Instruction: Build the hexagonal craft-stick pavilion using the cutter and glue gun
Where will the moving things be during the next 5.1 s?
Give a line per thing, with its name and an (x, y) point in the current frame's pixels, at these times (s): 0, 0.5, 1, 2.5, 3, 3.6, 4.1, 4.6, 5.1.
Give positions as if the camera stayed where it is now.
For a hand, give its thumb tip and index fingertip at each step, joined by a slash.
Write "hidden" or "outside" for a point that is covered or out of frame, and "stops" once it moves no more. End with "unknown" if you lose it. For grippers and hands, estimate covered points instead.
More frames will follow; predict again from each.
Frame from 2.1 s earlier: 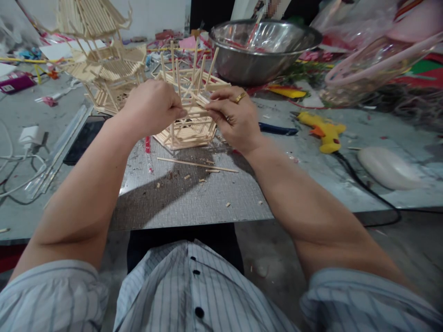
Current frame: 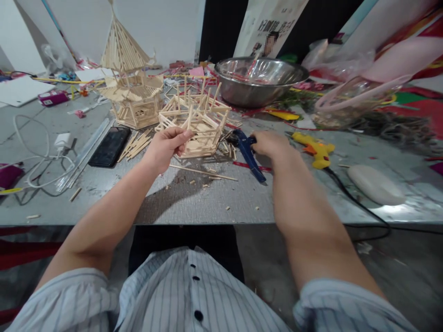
short wooden stick: (189, 121) (202, 137) (231, 168) (235, 167) (187, 124) stops
blue cutter: (246, 149) hidden hidden (244, 106) (280, 91) (222, 128) (221, 128) (220, 128) (216, 128)
left hand: (196, 132)/(188, 140) (209, 146)/(201, 151) (233, 183)/(222, 185) (222, 168)/(222, 167) (192, 136)/(193, 141) (191, 136)/(195, 138) (190, 137)/(196, 138) (191, 138)/(195, 137) (190, 137)/(192, 138)

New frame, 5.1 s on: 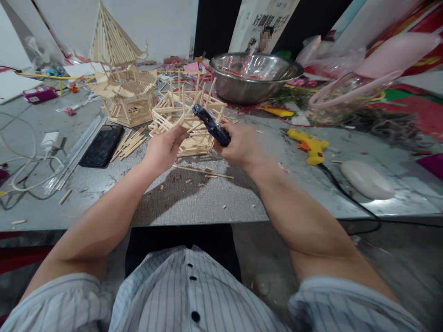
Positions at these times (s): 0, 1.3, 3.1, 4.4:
short wooden stick: (182, 118) (197, 125) (201, 124) (195, 128)
blue cutter: (212, 125) (242, 110) (239, 110) (241, 122)
left hand: (184, 135)/(187, 136) (188, 127)/(187, 123) (188, 127)/(193, 127) (208, 131)/(201, 129)
right hand: (214, 144)/(214, 136) (226, 124)/(233, 125) (225, 126)/(231, 126) (209, 140)/(214, 137)

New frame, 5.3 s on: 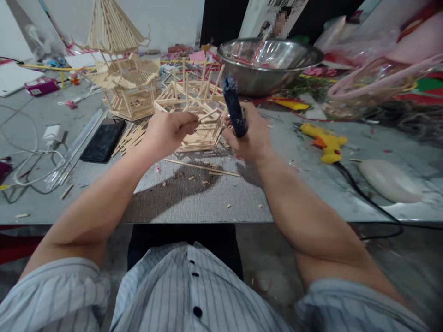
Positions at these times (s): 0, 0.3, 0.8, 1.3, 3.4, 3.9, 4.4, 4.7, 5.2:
blue cutter: (235, 109) (225, 117) (225, 118) (226, 118) (254, 99) (255, 100) (255, 101) (255, 101) (262, 103)
left hand: (197, 122)/(196, 128) (197, 122)/(195, 123) (198, 123)/(197, 124) (198, 123)/(199, 124) (191, 111)/(190, 114) (196, 117)/(195, 113) (194, 118)/(194, 117) stops
right hand: (223, 132)/(224, 114) (222, 133)/(224, 110) (221, 133)/(221, 112) (222, 134)/(221, 113) (234, 115)/(234, 117) (234, 116)/(239, 118) (234, 118)/(237, 119) (235, 117)/(234, 117) (241, 113)/(250, 115)

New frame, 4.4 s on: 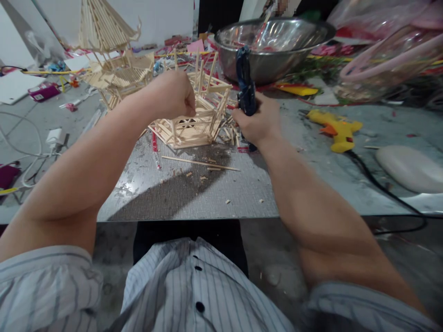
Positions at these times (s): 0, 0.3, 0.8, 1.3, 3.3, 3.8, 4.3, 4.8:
short wooden stick: (201, 112) (201, 112) (202, 112) (202, 112) (171, 46) (169, 39) (174, 43) (176, 47)
blue cutter: (246, 90) (246, 90) (255, 92) (247, 98) (236, 156) stops
yellow glue gun: (336, 129) (336, 129) (336, 129) (336, 129) (347, 87) (246, 92) (196, 104) (201, 107)
left hand: (188, 113)/(189, 112) (190, 114)/(190, 112) (190, 113)/(191, 112) (191, 114)/(193, 112) (168, 72)/(164, 77) (163, 66)/(162, 72) (167, 66)/(169, 71) (169, 66)/(170, 72)
right hand: (230, 110)/(233, 111) (231, 109)/(231, 109) (239, 104)/(249, 106) (232, 115)/(248, 111) (330, 113)/(342, 108) (237, 118)/(238, 108) (183, 120)/(205, 125) (186, 123)/(205, 129)

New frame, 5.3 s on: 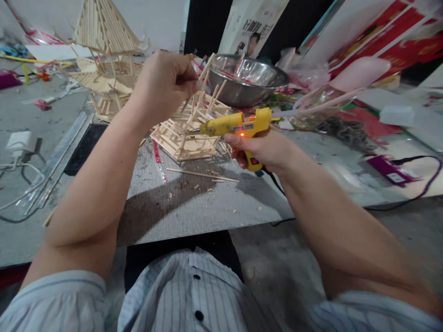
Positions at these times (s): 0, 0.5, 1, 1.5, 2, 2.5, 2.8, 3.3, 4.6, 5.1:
short wooden stick: (206, 70) (205, 73) (205, 74) (205, 72) (205, 73) (206, 74) (207, 77) (208, 81) (209, 90) (210, 99)
yellow glue gun: (244, 125) (251, 125) (260, 124) (269, 126) (268, 126) (270, 127) (273, 128) (276, 131) (273, 136) (290, 132)
left hand: (196, 87)/(193, 90) (196, 90)/(193, 93) (194, 91)/(194, 95) (195, 89)/(194, 93) (197, 89)/(194, 91) (198, 88)/(191, 92) (198, 90)/(189, 94) (200, 92)/(190, 96) (200, 98)/(189, 101) (201, 105)/(192, 107)
right hand: (217, 135)/(231, 145) (224, 133)/(236, 144) (235, 134)/(245, 143) (242, 134)/(252, 144) (240, 135)/(253, 146) (239, 136)/(255, 146) (244, 137)/(257, 146) (245, 140)/(254, 147) (244, 144)/(261, 158) (269, 136)/(267, 151)

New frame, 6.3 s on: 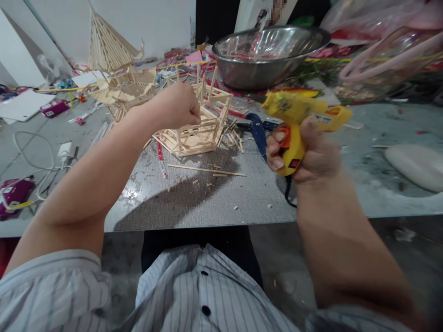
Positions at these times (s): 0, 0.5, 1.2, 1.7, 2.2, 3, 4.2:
short wooden stick: (206, 120) (205, 122) (206, 123) (206, 122) (205, 123) (198, 124) (198, 124)
yellow glue gun: (301, 113) (302, 113) (301, 113) (300, 113) (300, 113) (300, 113) (254, 80)
left hand: (196, 122)/(197, 123) (196, 124)/(197, 124) (199, 124)/(200, 123) (199, 123)/(199, 123) (198, 124)/(200, 123) (199, 111)/(195, 113) (176, 153)/(174, 147)
right hand: (309, 120)/(280, 140) (311, 119)/(281, 140) (310, 118)/(278, 141) (309, 117)/(276, 140) (308, 118)/(278, 141) (307, 117)/(277, 139) (268, 56)/(244, 90)

